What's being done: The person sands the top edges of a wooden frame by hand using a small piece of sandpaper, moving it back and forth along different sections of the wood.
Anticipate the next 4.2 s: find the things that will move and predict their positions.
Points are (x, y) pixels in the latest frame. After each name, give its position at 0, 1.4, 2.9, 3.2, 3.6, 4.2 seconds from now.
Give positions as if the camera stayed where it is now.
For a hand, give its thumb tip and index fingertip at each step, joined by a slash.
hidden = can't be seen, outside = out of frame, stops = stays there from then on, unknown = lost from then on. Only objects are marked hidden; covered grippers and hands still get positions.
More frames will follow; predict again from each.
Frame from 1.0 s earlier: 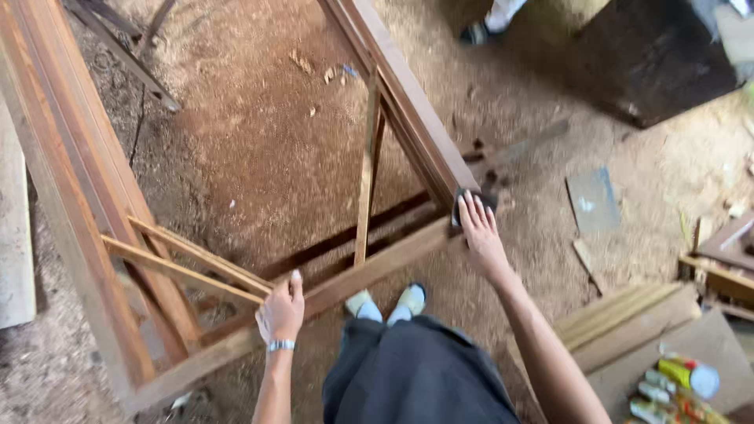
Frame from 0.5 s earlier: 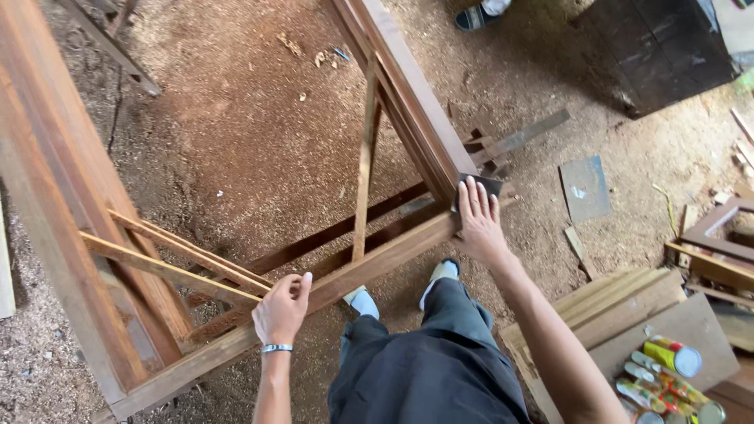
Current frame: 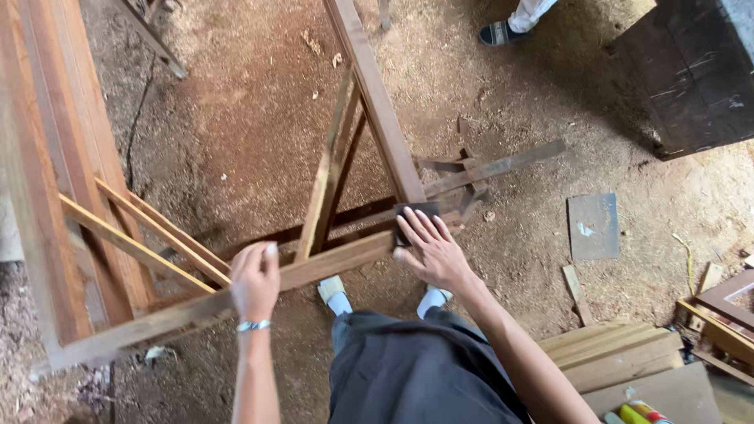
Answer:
small dark sandpaper piece: (416, 221) (401, 181) (432, 163) (435, 165) (436, 163) (442, 140)
left hand: (274, 250)/(272, 247) (383, 225)/(378, 237) (389, 223)/(384, 235) (396, 211)/(389, 230) (375, 193)/(378, 227) (368, 198)/(373, 232)
right hand: (398, 256)/(403, 215) (393, 190)/(388, 175) (426, 166)/(438, 171) (429, 170)/(445, 176) (433, 162)/(432, 152) (439, 142)/(436, 133)

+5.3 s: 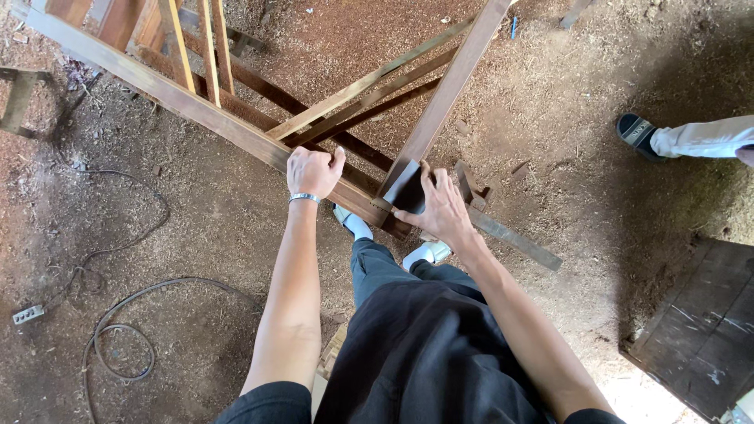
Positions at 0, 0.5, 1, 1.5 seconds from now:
small dark sandpaper piece: (409, 188) (426, 187) (426, 184) (456, 171)
right hand: (396, 216)/(428, 160) (431, 198)/(439, 179) (430, 186)/(437, 178) (480, 156)/(434, 172)

